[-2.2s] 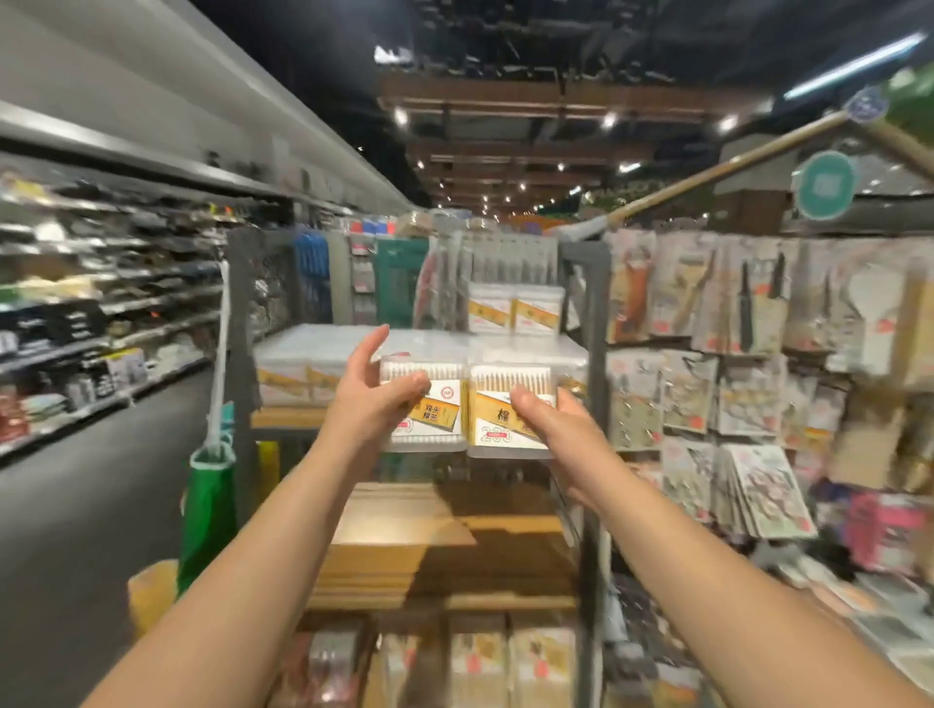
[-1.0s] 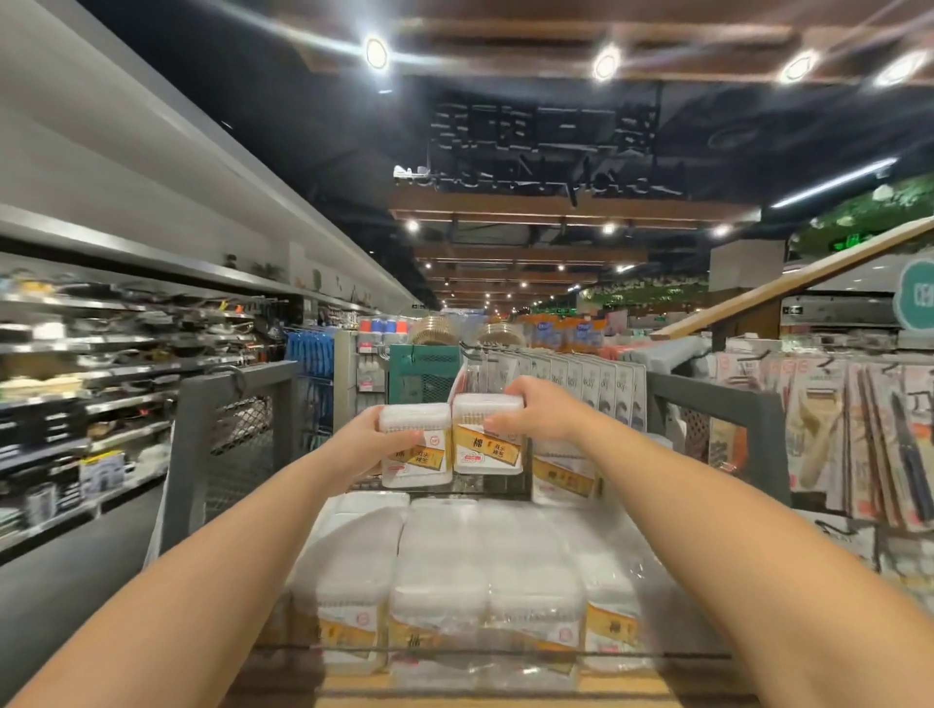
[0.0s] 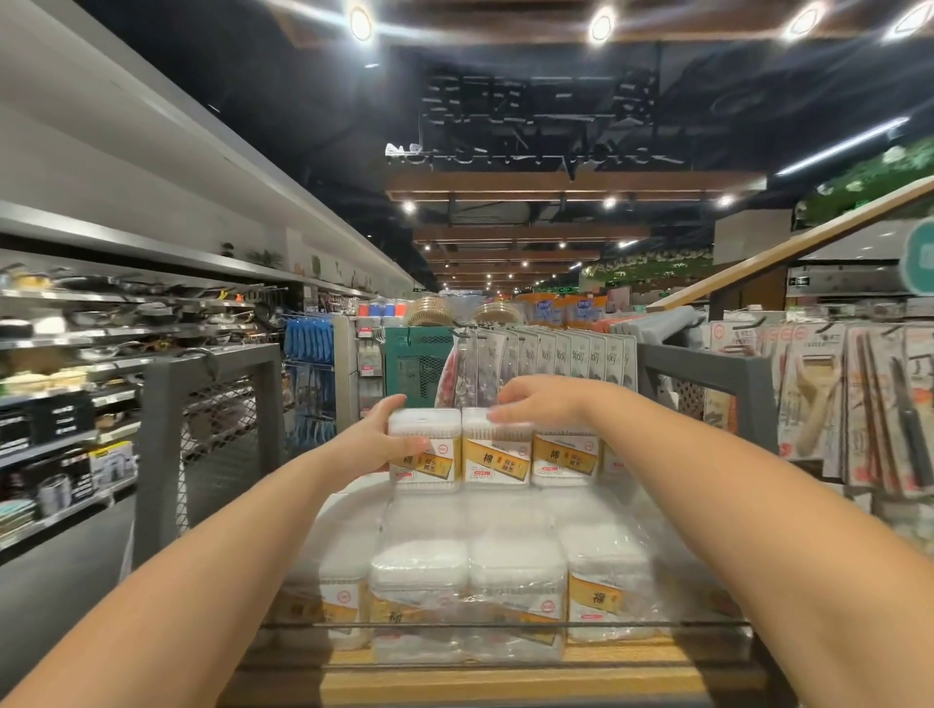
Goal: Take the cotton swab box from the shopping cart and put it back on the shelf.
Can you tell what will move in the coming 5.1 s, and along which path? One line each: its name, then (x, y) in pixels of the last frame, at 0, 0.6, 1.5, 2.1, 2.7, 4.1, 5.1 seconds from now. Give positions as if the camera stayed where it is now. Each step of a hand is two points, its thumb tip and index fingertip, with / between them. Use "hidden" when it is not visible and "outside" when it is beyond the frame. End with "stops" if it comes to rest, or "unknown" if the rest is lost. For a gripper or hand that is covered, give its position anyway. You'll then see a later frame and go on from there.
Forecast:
left hand: (436, 447)/(412, 401) (663, 381)/(656, 358) unknown
right hand: (484, 411)/(494, 397) (693, 433)/(686, 428) unknown

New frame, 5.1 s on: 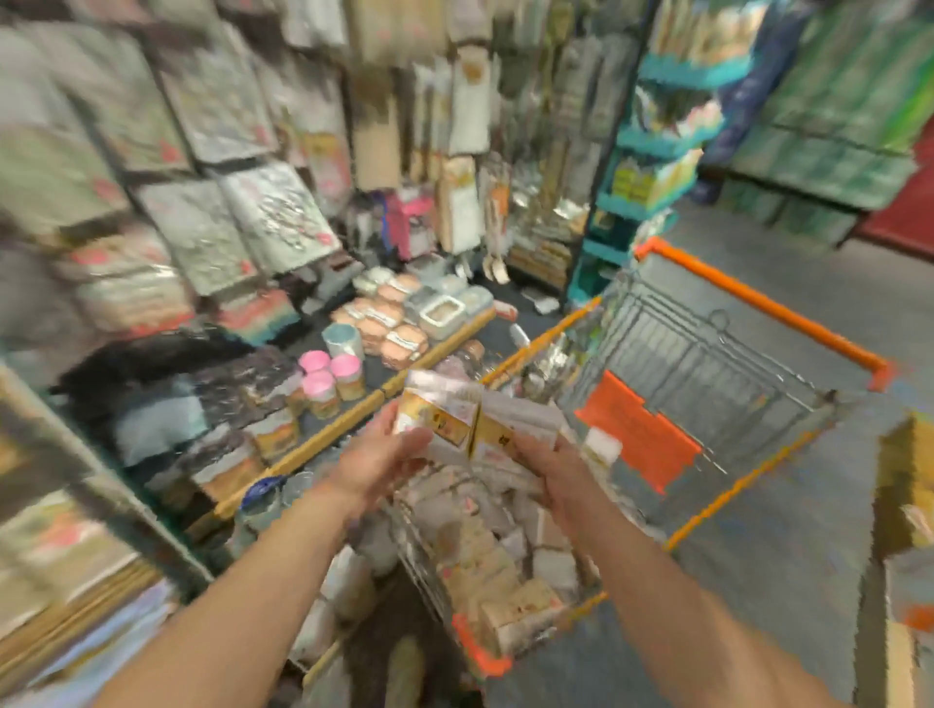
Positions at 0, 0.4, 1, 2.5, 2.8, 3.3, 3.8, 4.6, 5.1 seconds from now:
cotton swab box with yellow label: (438, 413) outside hidden hidden hidden hidden hidden hidden hidden
cotton swab box with yellow label: (514, 439) outside hidden hidden hidden hidden hidden hidden hidden
left hand: (441, 442)/(436, 416) outside unknown
right hand: (501, 431)/(512, 432) outside unknown

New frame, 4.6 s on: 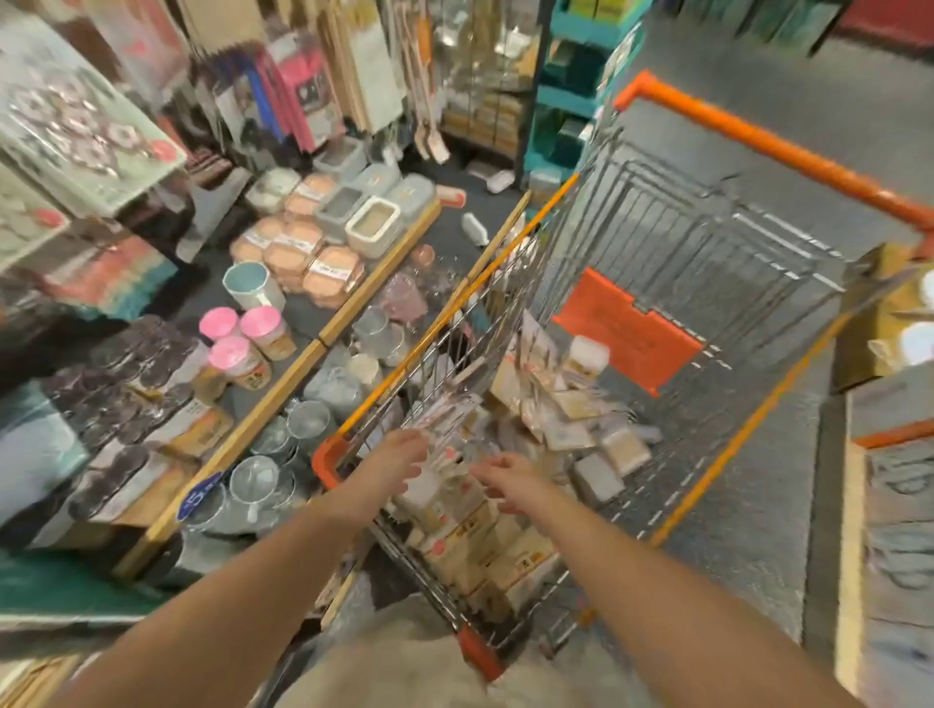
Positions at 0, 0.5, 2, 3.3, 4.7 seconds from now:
cotton swab box with yellow label: hidden (413, 482) (476, 498) hidden hidden
cotton swab box with yellow label: hidden (543, 473) (558, 494) hidden hidden
left hand: (434, 432)/(428, 437) (410, 450)/(403, 445) (476, 482)/(468, 486) unknown
right hand: (468, 465)/(475, 474) (397, 505)/(426, 466) (555, 483)/(569, 517) unknown

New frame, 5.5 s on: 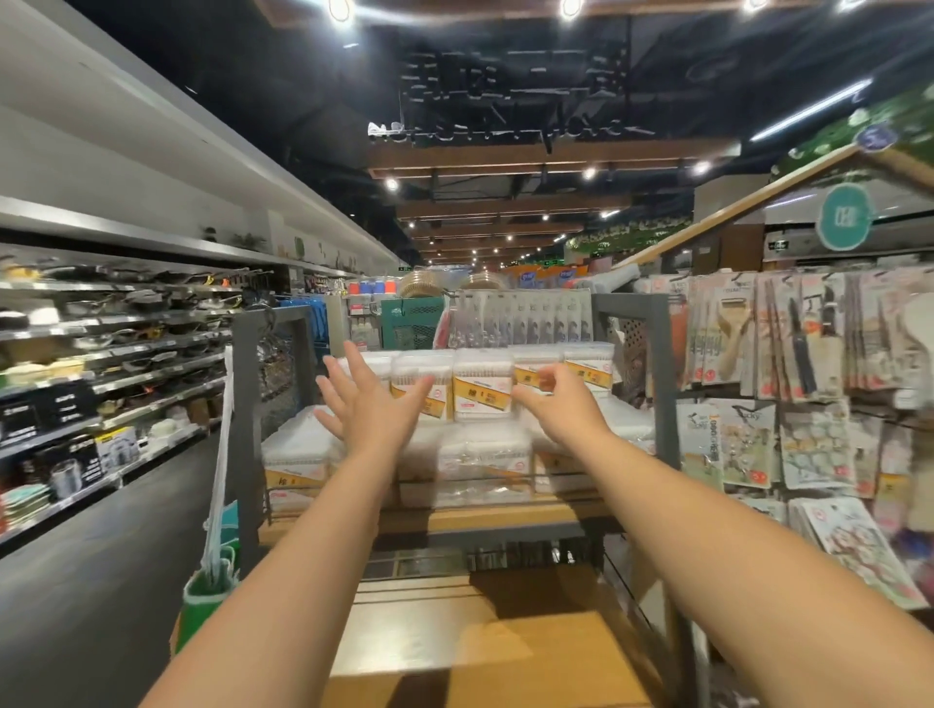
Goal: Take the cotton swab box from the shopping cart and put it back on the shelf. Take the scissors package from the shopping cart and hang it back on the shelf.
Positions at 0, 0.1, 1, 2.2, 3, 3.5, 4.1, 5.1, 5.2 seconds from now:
left hand: (429, 374)/(345, 343) (473, 378)/(398, 339) unknown
right hand: (511, 385)/(534, 372) (556, 410)/(571, 404) unknown

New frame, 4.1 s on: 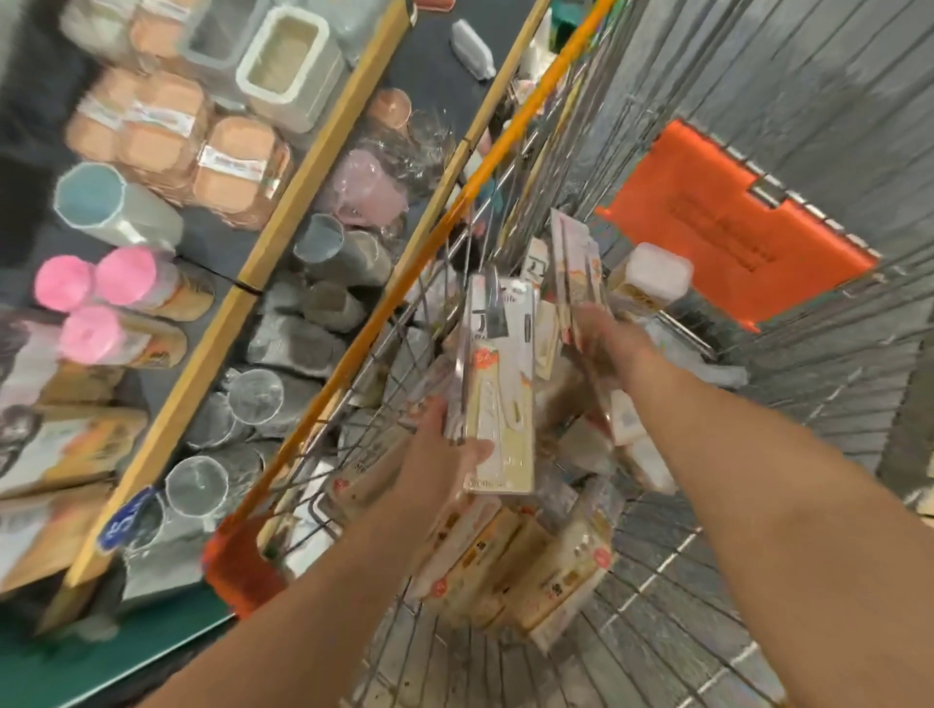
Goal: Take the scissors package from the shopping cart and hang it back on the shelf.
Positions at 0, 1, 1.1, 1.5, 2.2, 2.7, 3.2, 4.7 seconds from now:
kitchen knife package: (499, 385) (496, 545) (465, 633) hidden hidden hidden hidden hidden
scissors package: (579, 288) (650, 609) outside hidden hidden hidden hidden hidden
left hand: (491, 446)/(459, 402) (524, 654)/(482, 559) outside/(456, 620) unknown
right hand: (575, 300)/(582, 320) (635, 577)/(623, 547) (640, 635)/(632, 618) unknown

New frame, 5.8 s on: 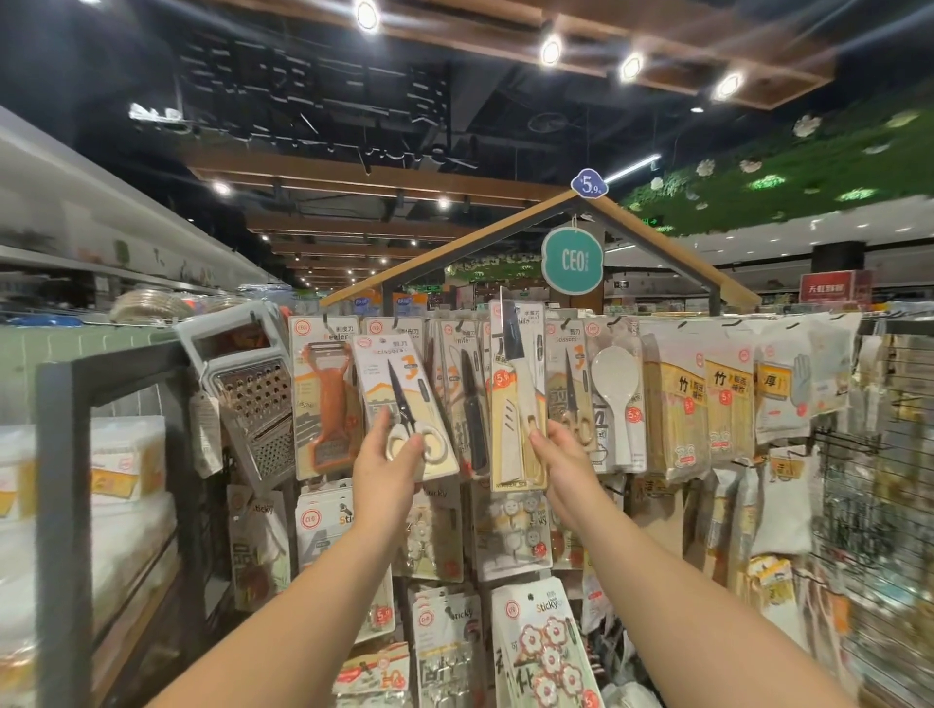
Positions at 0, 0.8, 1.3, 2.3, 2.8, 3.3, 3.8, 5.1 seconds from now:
scissors package: (406, 406) (406, 387) (455, 403) (438, 363) (434, 382) (437, 389) (440, 394) (560, 448)
kitchen knife package: (517, 394) (473, 434) (511, 474) (504, 436) (520, 387) (521, 388) (506, 380) (506, 380)
left hand: (418, 428)/(380, 396) (449, 423)/(466, 429) (482, 452)/(502, 462) (474, 402)/(492, 422) (445, 398)/(461, 412) (433, 404)/(455, 423) (429, 409)/(455, 432) (533, 420)/(537, 420)
right hand: (524, 431)/(525, 421) (490, 464)/(486, 443) (538, 399)/(532, 401) (521, 421)/(512, 430) (530, 374)/(527, 381) (534, 375)/(531, 388) (534, 388)/(527, 405) (586, 451)/(576, 462)

